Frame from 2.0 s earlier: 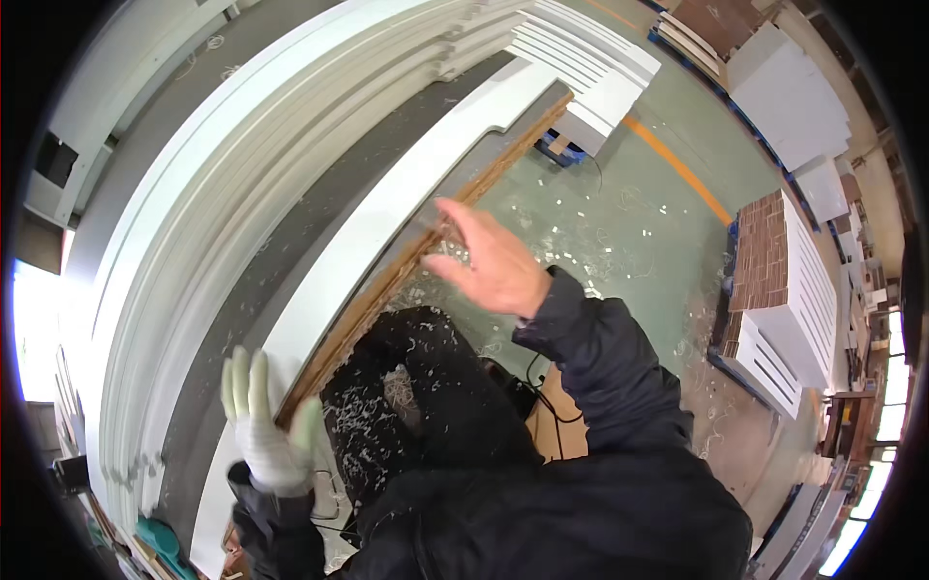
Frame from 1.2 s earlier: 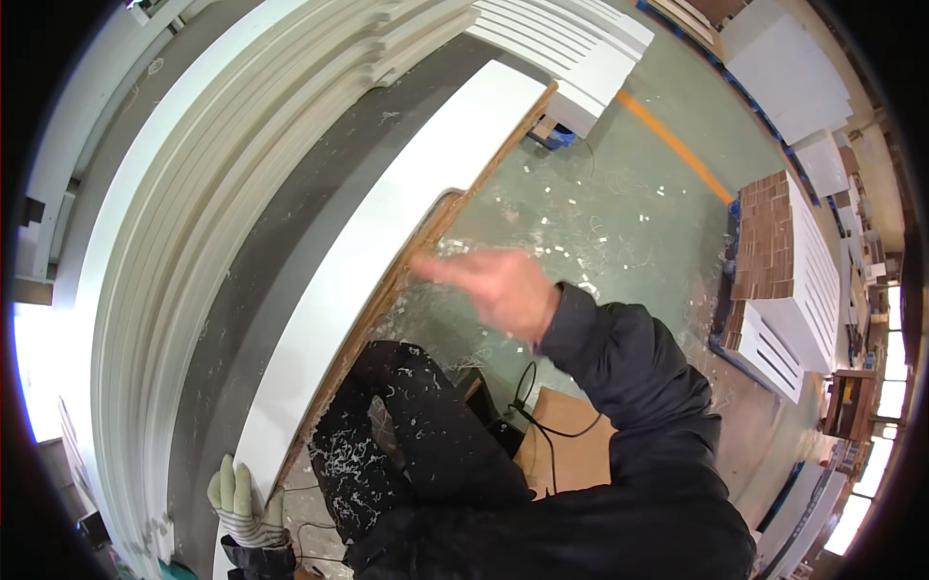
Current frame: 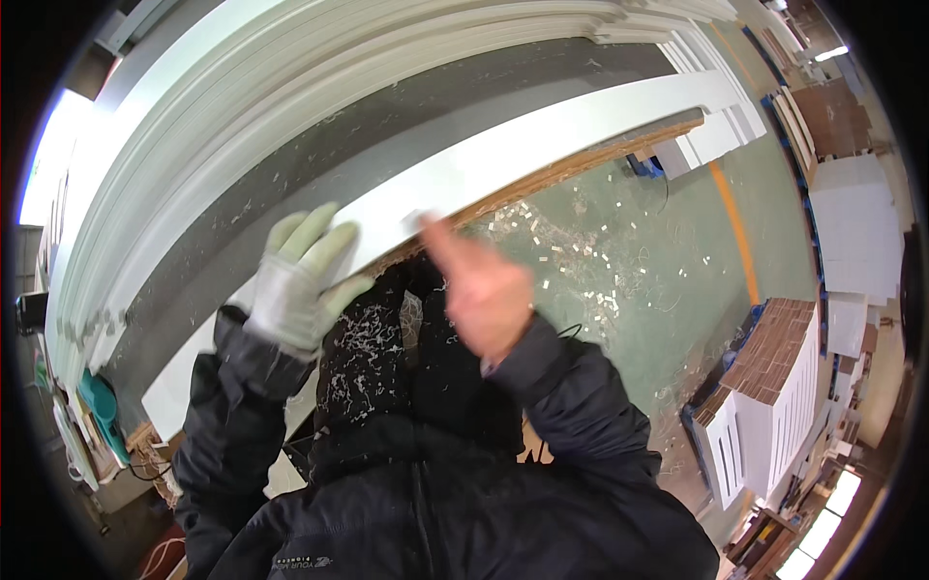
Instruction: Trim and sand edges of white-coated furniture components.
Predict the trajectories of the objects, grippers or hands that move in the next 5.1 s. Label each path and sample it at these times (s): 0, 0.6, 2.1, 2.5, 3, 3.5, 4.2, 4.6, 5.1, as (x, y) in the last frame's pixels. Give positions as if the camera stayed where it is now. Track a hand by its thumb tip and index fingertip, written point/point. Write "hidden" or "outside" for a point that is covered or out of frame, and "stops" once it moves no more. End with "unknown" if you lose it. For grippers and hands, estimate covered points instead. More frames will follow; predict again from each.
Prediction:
long white notched board: (443, 184) (386, 210) (434, 184) (389, 212) (393, 196) (382, 201) (460, 158) (435, 261) (290, 18)
flat metal scraper blade: (415, 222) (435, 212) (374, 272) (335, 288) (345, 274) (260, 351) (416, 279) (662, 198) (554, 177)
left hand: (360, 292)/(348, 225) (287, 379)/(237, 288) (247, 379)/(212, 329) (264, 372)/(229, 321) (281, 350)/(247, 297) (256, 313)/(263, 288) (277, 356)/(253, 299) (144, 440)/(128, 417) (71, 347)/(58, 319)
right hand: (466, 263)/(429, 211) (457, 266)/(426, 214) (443, 306)/(383, 268) (392, 311)/(348, 274) (389, 315)/(342, 291) (311, 379)/(270, 351) (391, 288)/(403, 273) (634, 161)/(622, 178) outside/(504, 17)

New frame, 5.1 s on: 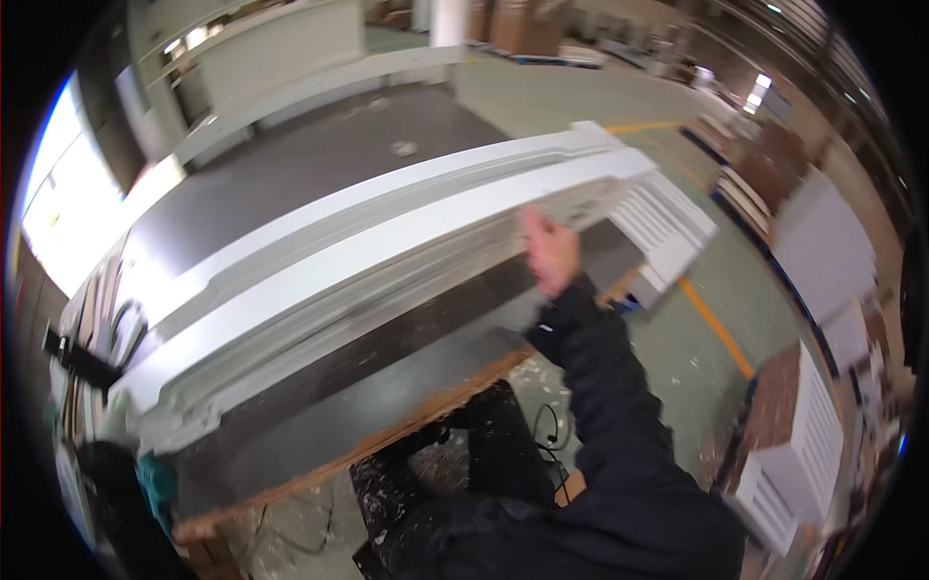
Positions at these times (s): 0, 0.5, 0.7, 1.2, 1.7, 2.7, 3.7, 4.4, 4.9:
long white notched board: (414, 232) (493, 174) stops
long white notched board: (356, 193) (401, 180) (439, 172) (296, 289) (389, 401) (519, 328) stops
flat metal scraper blade: (565, 333) (504, 336) (505, 337) (537, 333) (587, 411) (667, 284) (618, 307) (607, 318) (612, 306)
left hand: (130, 409)/(122, 378) (302, 213)/(299, 205) (322, 227)/(317, 209) (327, 324)/(306, 256) (395, 422)/(373, 397) (350, 449)/(336, 411) (354, 450)/(341, 414) (368, 445)/(354, 413) (363, 444)/(351, 412)
right hand: (528, 216)/(529, 240) (508, 327)/(518, 333) (505, 327)/(513, 333) (532, 346)/(534, 330) (584, 429)/(584, 405) (665, 296)/(668, 279) (636, 320)/(630, 301) (608, 334)/(608, 317) (609, 321)/(614, 321)

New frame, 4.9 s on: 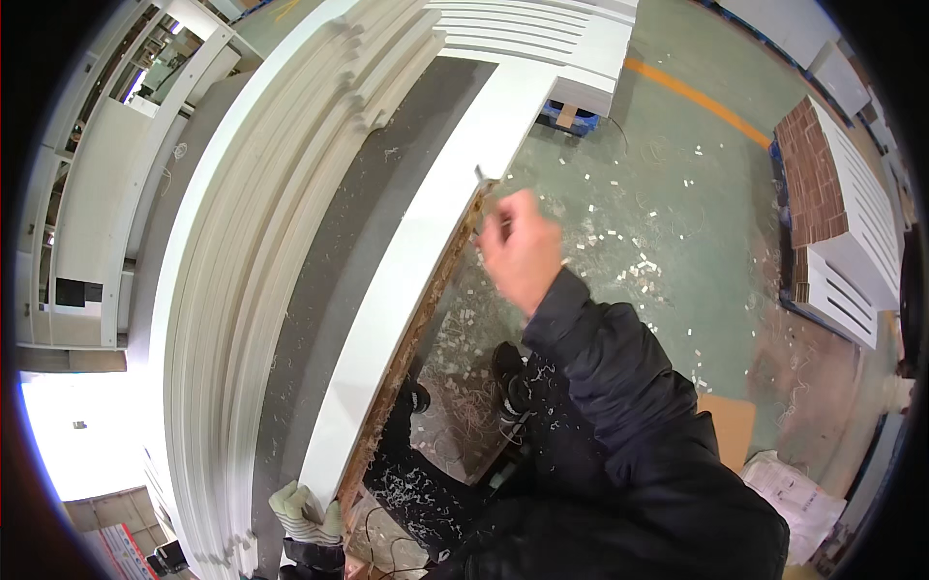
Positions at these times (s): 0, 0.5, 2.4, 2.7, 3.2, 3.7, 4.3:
long white notched board: (377, 319) (379, 345) (363, 346) (367, 366) (364, 356) (361, 363) (355, 358)
flat metal scraper blade: (488, 194) (416, 300) (380, 419) (396, 342) (392, 402) (382, 437) (391, 365)
left hand: (336, 507)/(304, 494) (337, 506)/(305, 491) (379, 435)/(335, 402) (356, 490)/(316, 467) (385, 438)/(334, 398) (375, 487)/(324, 456) (381, 508)/(325, 477)
right hand: (497, 218)/(505, 214) (454, 311)/(430, 297) (420, 403)/(391, 391) (430, 352)/(401, 335) (423, 406)/(394, 395) (411, 435)/(383, 423) (415, 388)/(391, 372)

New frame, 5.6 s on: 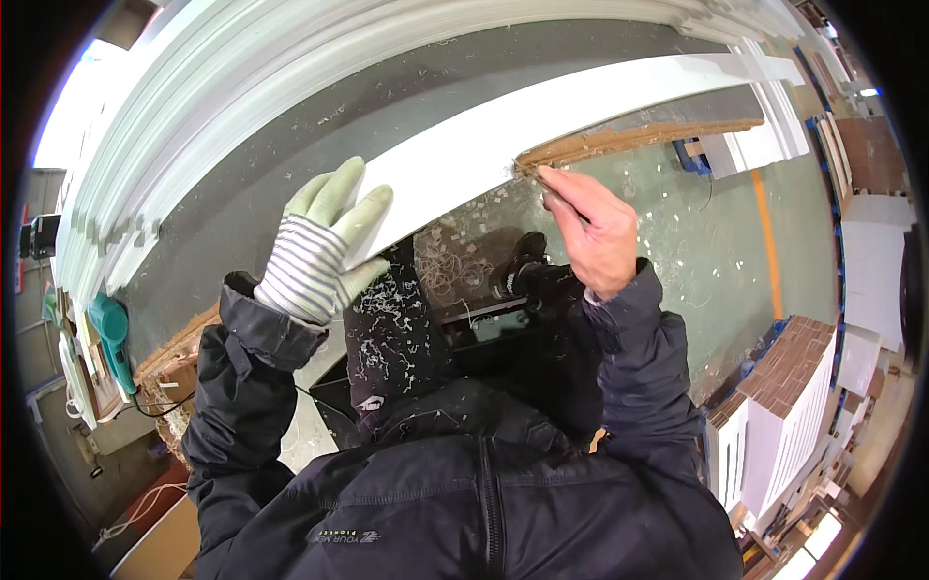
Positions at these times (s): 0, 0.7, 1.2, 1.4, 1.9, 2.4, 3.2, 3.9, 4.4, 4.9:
long white notched board: (602, 91) (594, 93) (581, 95) (582, 92) (620, 97) (631, 163) hidden (529, 103) (594, 102) (526, 136)
flat metal scraper blade: (533, 171) (396, 272) (434, 245) (329, 338) (401, 249) (441, 295) (542, 406) (592, 122) (708, 197) (768, 177)
left hand: (380, 268)/(387, 187) (342, 233)/(378, 190) (353, 227)/(383, 188) (370, 229)/(386, 191) (355, 260)/(376, 193) (450, 352)/(438, 299) (124, 504)/(76, 281) (292, 227)/(343, 246) (450, 169)/(461, 113) (337, 242)/(333, 184)
right hand: (554, 202)/(546, 175) (455, 278)/(440, 250) (420, 297)/(400, 273) (386, 333)/(357, 315) (428, 270)/(432, 252) (632, 238)/(608, 187) (533, 379)/(537, 332) (602, 140)/(608, 109) (700, 212)/(701, 195) (764, 183)/(770, 170)

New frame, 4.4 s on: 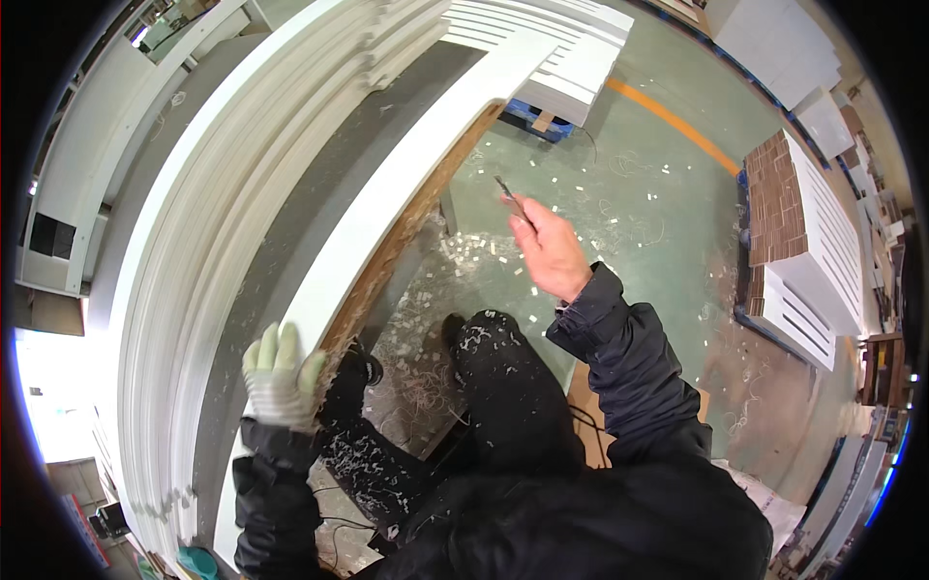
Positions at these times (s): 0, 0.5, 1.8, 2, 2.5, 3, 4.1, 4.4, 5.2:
long white notched board: (363, 225) (363, 276) (358, 284) (352, 287) (351, 290) (348, 289) (333, 293) (318, 305) (311, 322)
flat metal scraper blade: (511, 199) (573, 102) (436, 252) (465, 182) (527, 179) (469, 187) (381, 253) (397, 210) (324, 350)
left hand: (312, 364)/(282, 331) (289, 452)/(260, 421) (295, 443)/(263, 409) (295, 441)/(264, 408) (297, 441)/(264, 407) (298, 437)/(264, 402) (319, 405)/(279, 372) (308, 435)/(259, 402) (320, 443)/(256, 404)
right hand: (512, 222)/(507, 202) (574, 112)/(569, 94) (472, 245)/(455, 231) (469, 207)/(471, 203) (513, 191)/(515, 186) (470, 234)/(444, 209) (395, 274)/(399, 285) (397, 250)/(408, 267) (344, 349)/(365, 357)

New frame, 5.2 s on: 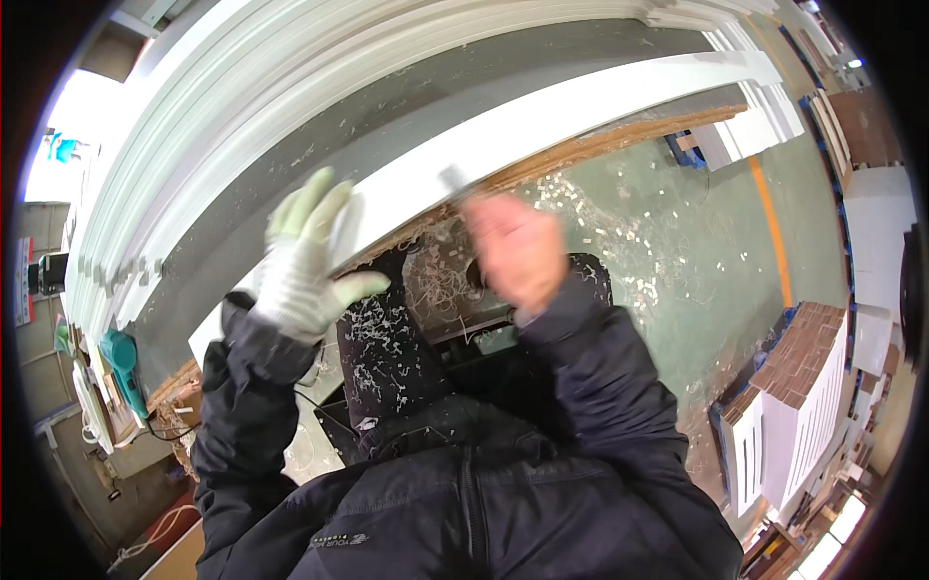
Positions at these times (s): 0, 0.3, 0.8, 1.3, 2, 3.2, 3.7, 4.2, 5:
long white notched board: (472, 149) (478, 142) (453, 152) (469, 143) (467, 145) (503, 115) (472, 127) (470, 128) (497, 116)
flat metal scraper blade: (459, 186) (409, 221) (367, 253) (377, 301) (397, 295) (441, 222) (407, 229) (300, 348) (499, 186)
left hand: (377, 281)/(338, 194) (360, 273)/(339, 207) (328, 309)/(303, 245) (318, 311)/(294, 256) (314, 307)/(291, 252) (333, 292)/(314, 224) (288, 300)/(285, 252) (287, 294)/(282, 251) (288, 299)/(276, 256)
right hand: (491, 200)/(491, 221) (431, 233)/(437, 238) (391, 263)/(399, 267) (392, 278)/(421, 289) (404, 287)/(437, 281) (426, 254)/(440, 267) (394, 269)/(406, 284) (331, 352)/(338, 352) (473, 225)/(471, 224)

